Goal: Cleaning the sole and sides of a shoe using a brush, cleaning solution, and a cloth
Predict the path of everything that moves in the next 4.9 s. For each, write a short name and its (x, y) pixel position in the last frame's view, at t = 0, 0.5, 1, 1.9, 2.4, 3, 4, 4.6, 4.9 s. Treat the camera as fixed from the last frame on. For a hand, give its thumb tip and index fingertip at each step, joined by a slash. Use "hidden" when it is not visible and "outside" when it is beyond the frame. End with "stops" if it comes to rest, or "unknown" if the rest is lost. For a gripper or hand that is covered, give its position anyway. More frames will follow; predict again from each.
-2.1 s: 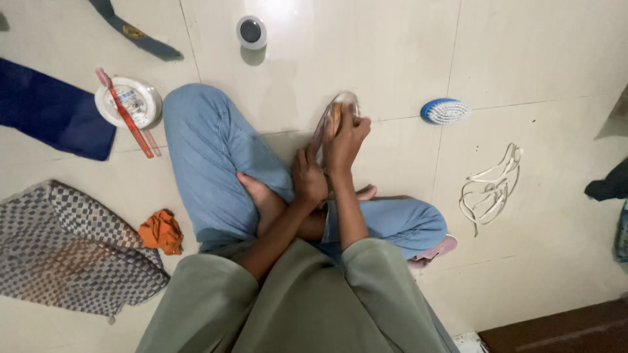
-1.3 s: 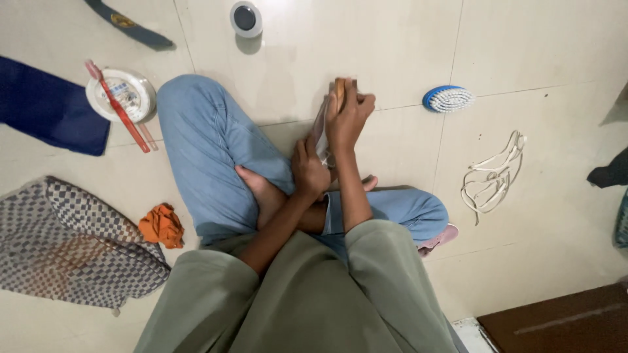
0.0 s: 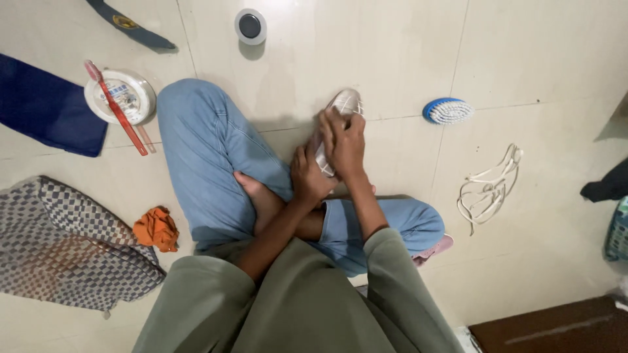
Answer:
rectangular wooden brush: (336, 126) (337, 126) (349, 108) (348, 104) (334, 130) (327, 136) (338, 136) (331, 144) (340, 128)
right hand: (321, 125)/(325, 109) (328, 124)/(332, 106) (344, 113)/(343, 95) (343, 105)/(344, 86) (329, 137)/(322, 123) (321, 143)/(316, 128) (331, 142)/(329, 126) (327, 152)/(322, 134) (337, 134)/(331, 117)

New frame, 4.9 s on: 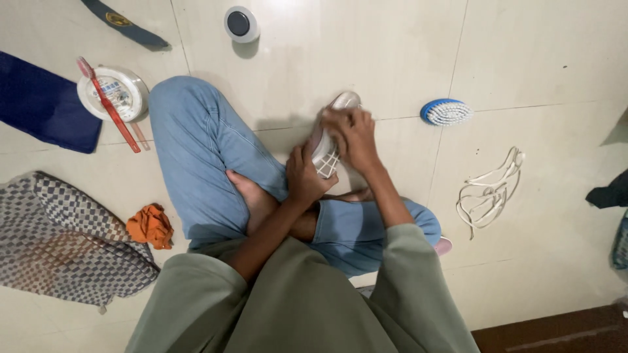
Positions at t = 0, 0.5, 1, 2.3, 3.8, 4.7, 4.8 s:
rectangular wooden brush: (335, 126) (341, 120) (353, 101) (342, 128) (345, 145) (358, 124) (370, 98)
right hand: (332, 132)/(325, 115) (333, 127)/(333, 109) (347, 102)/(347, 83) (334, 135)/(330, 119) (336, 149)/(334, 132) (339, 119)/(350, 129) (351, 108)/(355, 100)

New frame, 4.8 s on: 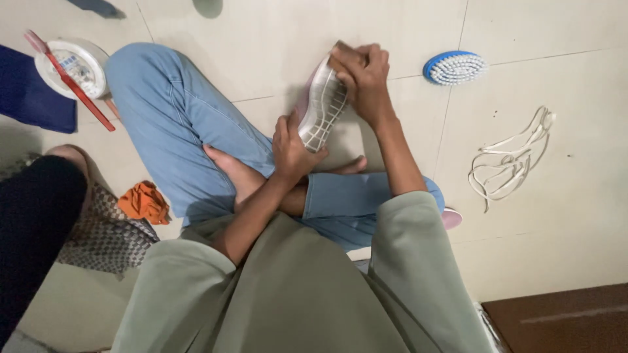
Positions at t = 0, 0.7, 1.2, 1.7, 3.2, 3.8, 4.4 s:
pink shoe with white sole: (323, 103) (322, 103) (282, 108) (282, 134) (285, 176) (293, 198) (291, 205)
rectangular wooden brush: (346, 63) (372, 125) (372, 133) stops
orange cloth: (143, 203) (143, 203) (143, 203) (143, 203) (262, 195) (233, 184) (224, 209)
left hand: (322, 152)/(296, 111) (320, 152)/(291, 109) (287, 165)/(253, 124) (285, 186)/(251, 150) (268, 208)/(258, 191) (226, 190)/(228, 179) (214, 222)/(216, 203)
right hand: (329, 76)/(335, 66) (391, 124)/(392, 112) (352, 147)/(366, 135) (330, 169)/(310, 142) (363, 208)/(342, 204) (362, 232)/(340, 231) (321, 219)/(299, 223)

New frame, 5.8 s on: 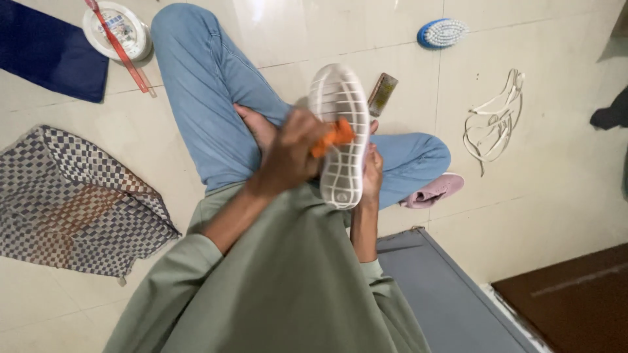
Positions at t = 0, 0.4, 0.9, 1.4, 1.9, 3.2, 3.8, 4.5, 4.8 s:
pink shoe with white sole: (341, 135) (337, 131) (357, 129) (391, 148) (397, 151) (335, 78) (340, 81) (327, 78) (327, 78)
orange cloth: (334, 136) (318, 71) (355, 141) (338, 31) outside (164, 151) (170, 164) stops
left hand: (330, 141)/(332, 134) (320, 78)/(312, 59) (356, 148)/(358, 145) (365, 49)/(370, 40) outside (167, 151)/(150, 151) (271, 64)/(286, 68) outside outside
right hand: (370, 149)/(349, 152) (375, 145)/(356, 149) (377, 146)/(364, 144) (392, 158)/(384, 155) (395, 164)/(395, 166) (336, 94)/(341, 88) (336, 98)/(357, 86) (341, 98)/(354, 90) (345, 98)/(353, 90)

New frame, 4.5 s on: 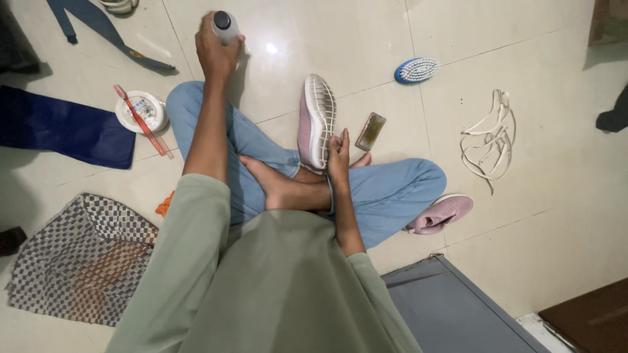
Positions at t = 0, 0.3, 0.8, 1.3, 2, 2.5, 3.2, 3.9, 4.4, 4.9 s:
white bottle with black cap: (226, 28) (235, 37) (273, 81) (293, 104) (293, 113) (291, 119) (299, 145) (275, 144) (272, 143) (294, 149)
left hand: (241, 38)/(214, 12) (212, 35)/(233, 38) (271, 73)/(266, 73) (294, 101)/(285, 93) (275, 98)/(286, 102) (269, 104)/(284, 103) (306, 158)/(297, 133) (259, 137)/(269, 134) (258, 139)/(268, 134) (280, 142)/(286, 140)
right hand: (334, 137)/(346, 128) (338, 137)/(346, 129) (338, 137)/(346, 129) (341, 136)/(349, 128) (334, 141)/(350, 129) (337, 148)/(347, 137) (333, 157)/(347, 145) stops

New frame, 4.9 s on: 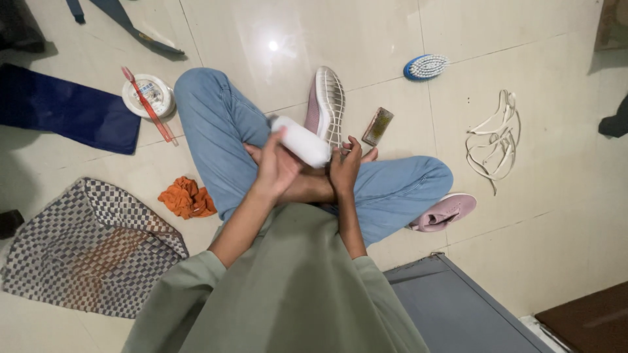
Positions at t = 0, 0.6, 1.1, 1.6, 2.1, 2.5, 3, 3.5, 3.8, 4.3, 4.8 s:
white bottle with black cap: (300, 141) (289, 136) (299, 144) (286, 138) (290, 129) (312, 150) (338, 163) (344, 166) (347, 162) (344, 157) (335, 161)
left hand: (287, 134)/(293, 132) (274, 124)/(290, 131) (288, 127)/(303, 132) (271, 126)/(290, 131) (275, 123)/(287, 122) (317, 164)/(312, 135) (332, 174)/(335, 155) (334, 172)/(339, 154) (339, 168)/(338, 148) (340, 160)/(326, 152) (331, 151)/(312, 168)
right hand: (336, 150)/(350, 138) (335, 149)/(349, 137) (335, 150)/(351, 137) (337, 148)/(353, 136) (336, 148)/(352, 136) (332, 154)/(349, 134) (318, 169)/(336, 149) (330, 170)/(338, 151) (334, 164)/(345, 148) (345, 158)/(351, 145) (328, 160)/(339, 147)

